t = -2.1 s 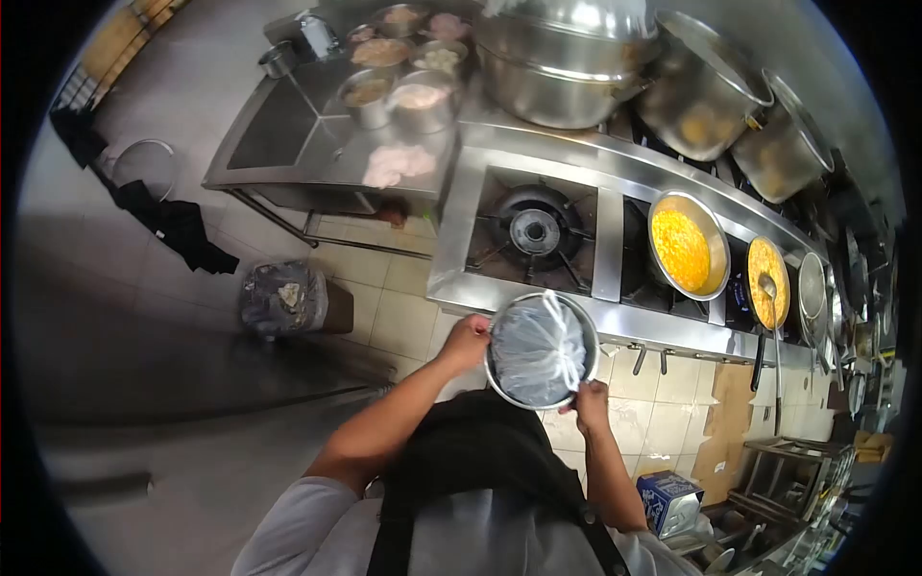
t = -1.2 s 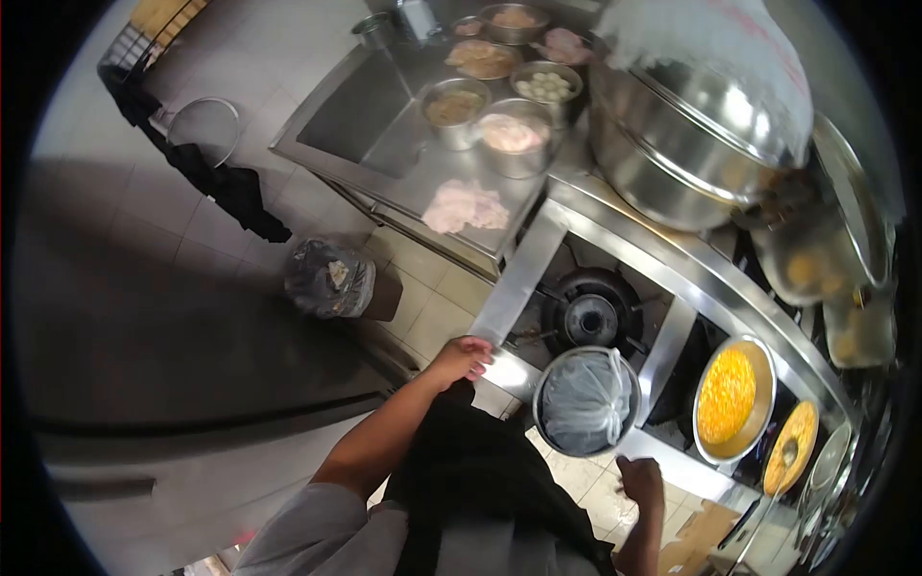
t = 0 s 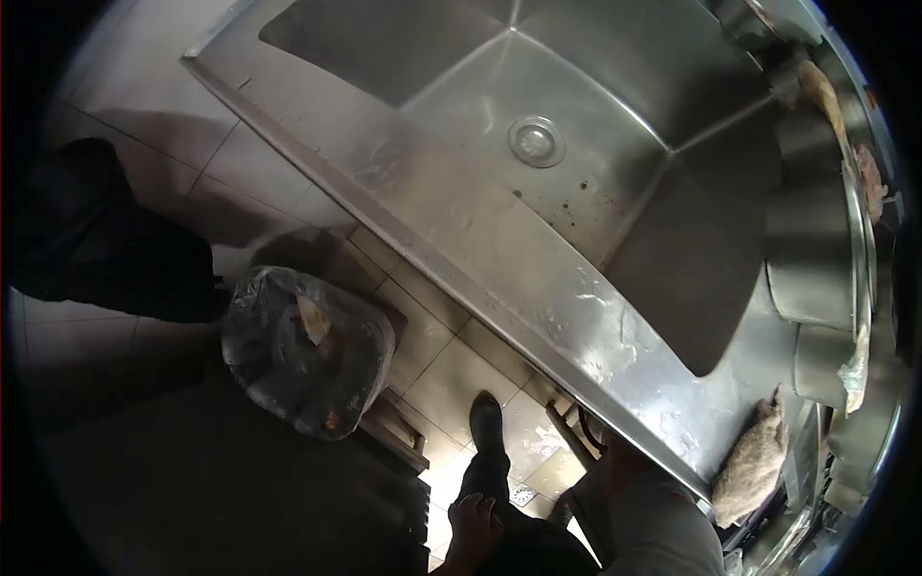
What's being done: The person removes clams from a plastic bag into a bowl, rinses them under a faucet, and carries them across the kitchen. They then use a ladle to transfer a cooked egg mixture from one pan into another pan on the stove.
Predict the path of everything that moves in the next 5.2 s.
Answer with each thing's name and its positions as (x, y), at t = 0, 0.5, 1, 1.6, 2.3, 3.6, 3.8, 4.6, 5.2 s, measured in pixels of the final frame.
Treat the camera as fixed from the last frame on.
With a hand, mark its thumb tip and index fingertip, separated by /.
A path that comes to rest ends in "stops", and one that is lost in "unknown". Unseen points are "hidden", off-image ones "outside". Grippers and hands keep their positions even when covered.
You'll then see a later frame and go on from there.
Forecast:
large steel mixing bowl: hidden hidden hidden hidden (521, 534) (803, 509) (815, 508) (805, 515) (805, 515)
left hand: (495, 513)/(489, 496) (501, 513)/(490, 489) (485, 537)/(471, 521) (432, 466)/(411, 451) (414, 546)/(388, 528) (864, 418)/(851, 413) unknown
right hand: (608, 291)/(608, 290) (704, 366)/(707, 361) (782, 418)/(781, 411) (748, 393)/(753, 411) (594, 569)/(585, 563) unknown

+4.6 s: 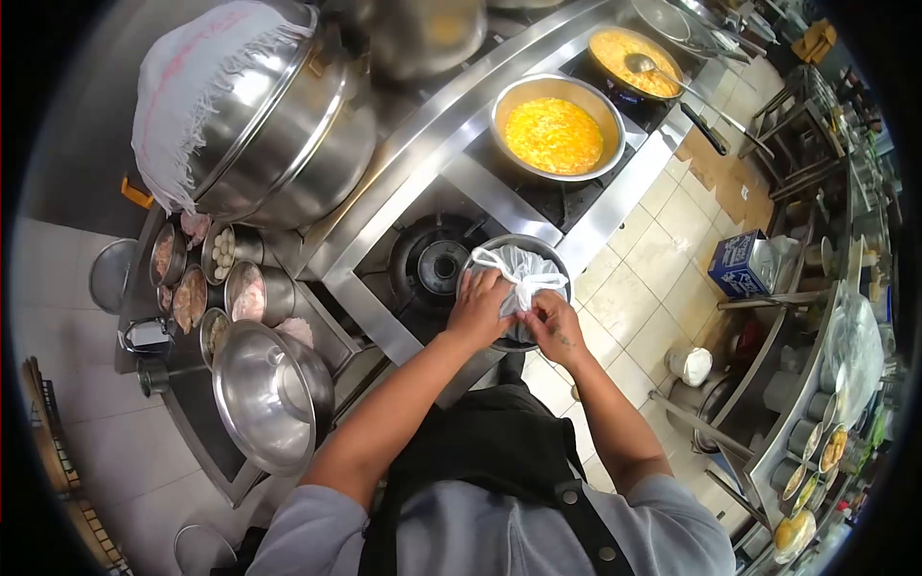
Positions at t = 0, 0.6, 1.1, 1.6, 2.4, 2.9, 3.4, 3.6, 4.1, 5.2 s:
white plastic bag: (520, 282) (518, 289) (452, 319) (240, 417) (268, 394) (275, 385) (323, 366) (295, 376) (305, 386) (256, 398)
pile of dark clams: hidden hidden hidden hidden (252, 397) (262, 408) (325, 399) (305, 402) hidden (292, 394)
left hand: (511, 303)/(509, 280) (505, 259)/(502, 281) (338, 304)/(347, 353) (173, 406)/(200, 421) (228, 416)/(220, 420) (232, 430)/(222, 425) (261, 365)/(258, 370) (239, 366)/(246, 370) (254, 388)/(248, 376) (211, 400)/(208, 391)
right hand: (523, 312)/(535, 312) (516, 308)/(529, 288) (533, 324)/(507, 255) (215, 430)/(205, 408) (232, 369)/(225, 365) (257, 354)/(247, 344) (274, 344)/(288, 336) (240, 351)/(253, 346) (250, 368)/(253, 359) (169, 429)/(169, 420)

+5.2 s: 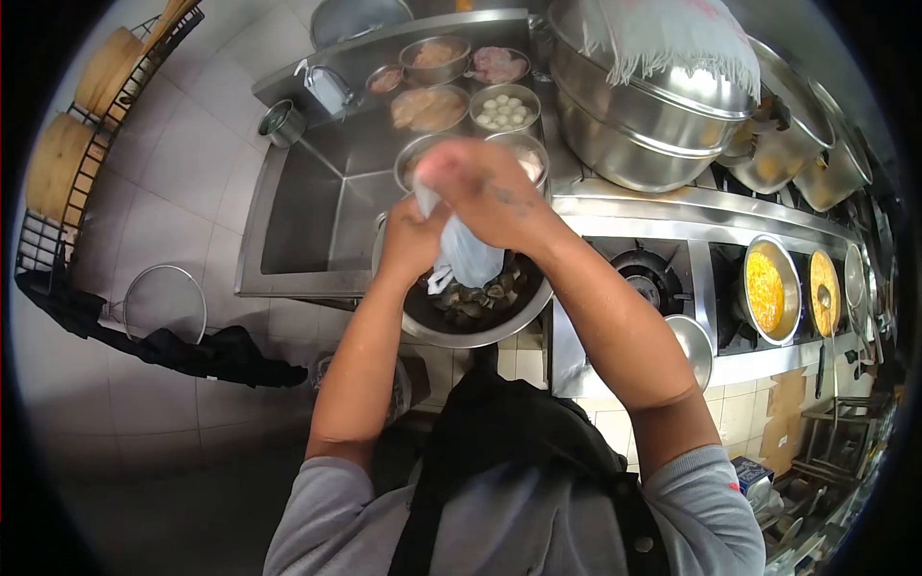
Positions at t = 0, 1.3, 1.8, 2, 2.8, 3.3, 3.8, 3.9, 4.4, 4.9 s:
small steel bowl: (686, 353) (686, 353) (686, 353) (686, 353) (686, 353) (673, 370) (701, 356) (707, 350) stops
white plastic bag: (464, 248) (471, 194) (476, 206) (447, 205) (355, 379) (355, 379) (355, 379) (355, 379) (355, 379) hidden
pile of dark clams: (475, 297) (475, 297) (475, 297) (475, 297) (475, 297) (475, 297) (475, 297) (475, 297) (475, 297) (435, 242)
left hand: (450, 206)/(451, 196) (462, 215)/(430, 171) (420, 208)/(426, 213) (423, 196)/(429, 184) (336, 378)/(355, 379) (329, 286)/(337, 301) (349, 274)/(343, 290) (354, 264)/(351, 282) (355, 230)/(357, 247) (393, 227)/(397, 224)
right hand: (425, 180)/(431, 174) (484, 180)/(480, 155) (502, 166)/(503, 155) (458, 201)/(454, 177) (725, 319)/(723, 317) (665, 397)/(651, 403) (686, 385)/(679, 384) (691, 379)/(682, 377) (676, 339)/(649, 349) (536, 275)/(542, 273)

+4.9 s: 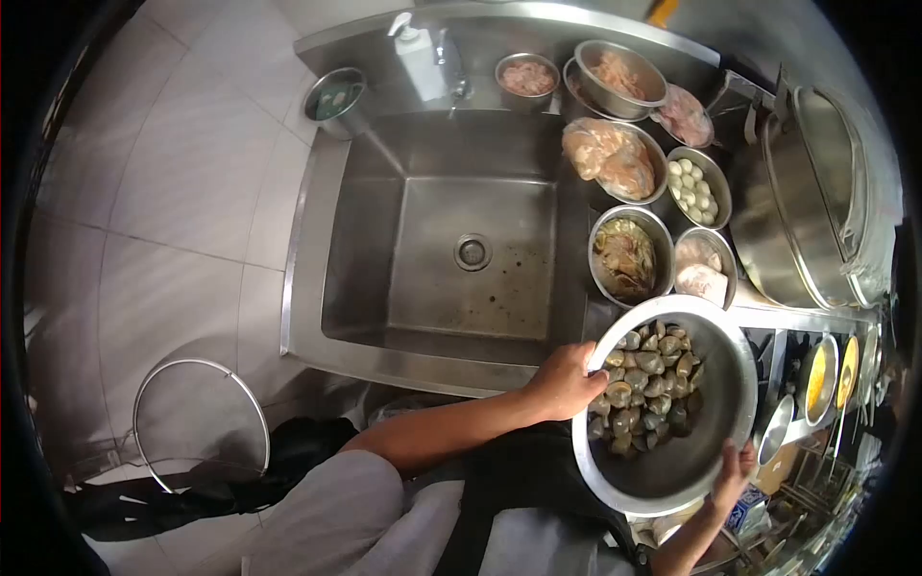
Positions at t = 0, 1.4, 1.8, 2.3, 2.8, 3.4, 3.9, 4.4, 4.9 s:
large steel mixing bowl: (664, 406) (450, 223) (449, 213) stops
pile of dark clams: (647, 389) (441, 210) (435, 194) (432, 193) (432, 193) (446, 218) (430, 211) (429, 212) (446, 221)
curved chrome faucet spout: (445, 50) (445, 50) (445, 50) (408, 33) (437, 61) stops
chrome faucet lever: (455, 104) (455, 104) (467, 85) stops
left hand: (604, 368)/(601, 356) (405, 230)/(398, 232) (463, 225)/(463, 221) (430, 176)/(437, 175) (411, 189)/(412, 196) (427, 209)/(410, 201) (408, 177)/(418, 178) (413, 182)/(415, 185) (427, 191)/(420, 204)
right hand: (732, 437)/(732, 430) (454, 127)/(456, 123) (484, 94)/(481, 82) (385, 66)/(392, 53) (403, 114)/(398, 119) (455, 196)/(463, 202) (422, 176)/(419, 180) (425, 170)/(422, 173) (451, 179)/(458, 193)

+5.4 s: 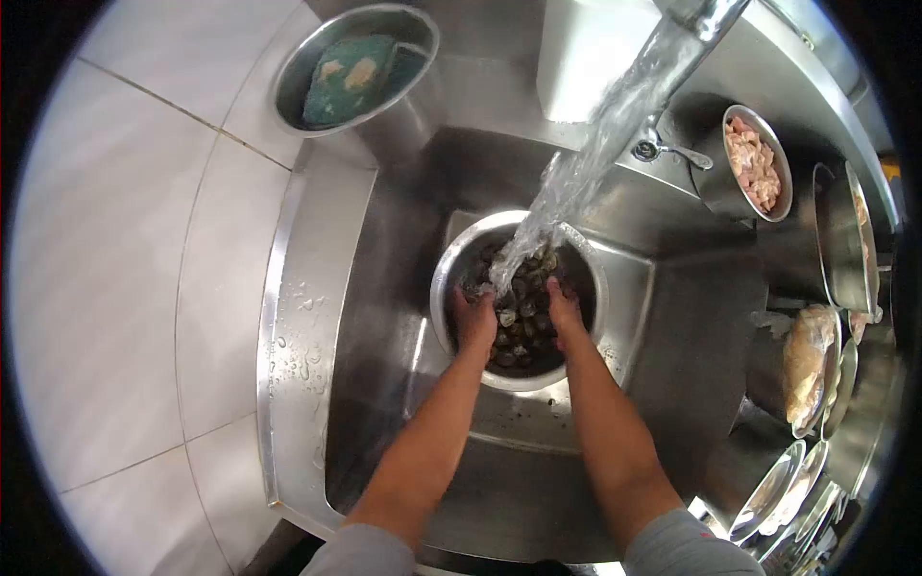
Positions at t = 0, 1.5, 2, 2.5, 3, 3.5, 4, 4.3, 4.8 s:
pile of dark clams: (519, 308) (509, 306) (511, 309) (507, 305) (510, 309) (507, 300) (503, 293) (504, 311) (507, 311)
left hand: (486, 289)/(461, 279) (481, 254)/(490, 252) (471, 269)/(480, 278) (459, 278)/(465, 284) (475, 294)/(470, 293) (476, 286)/(485, 278) (473, 249)/(481, 247) (457, 278)/(455, 285) (471, 285)/(471, 284)
right hand: (539, 278)/(564, 275) (524, 240)/(513, 251) (544, 255)/(539, 267) (557, 265)/(553, 287) (543, 275)/(550, 279) (535, 268)/(531, 263) (533, 239)/(510, 243) (551, 275)/(545, 289) (538, 277)/(544, 279)

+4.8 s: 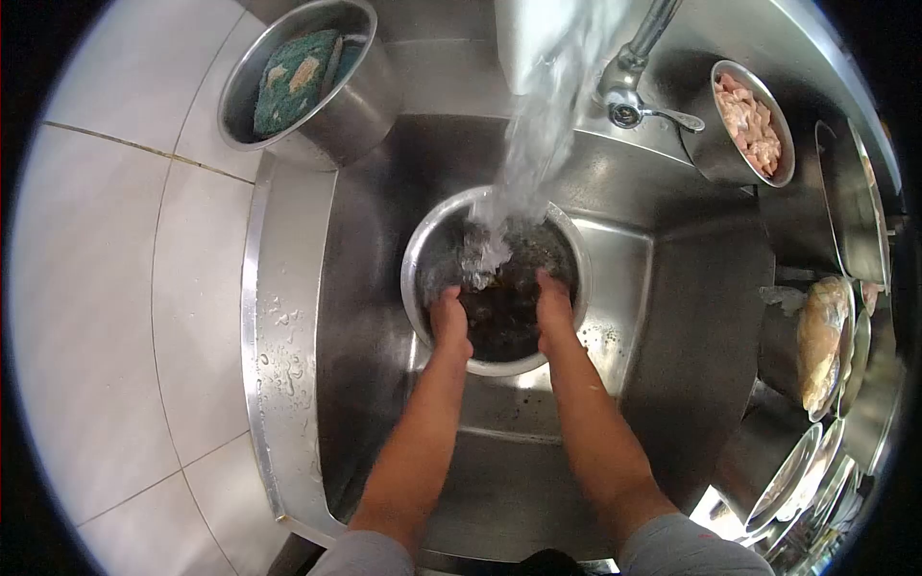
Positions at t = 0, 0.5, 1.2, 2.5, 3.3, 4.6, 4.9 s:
large steel mixing bowl: (494, 281) (494, 281) (522, 316) outside outside hidden hidden
pile of dark clams: (498, 302) (496, 303) (518, 323) outside outside hidden hidden
left hand: (458, 279)/(459, 278) (462, 255)/(466, 242) (417, 263)/(425, 252) (465, 513)/(409, 473) outside/(509, 547) outside outside/(763, 569)
right hand: (528, 264)/(536, 265) (522, 256)/(528, 245) (612, 335)/(613, 328) unknown

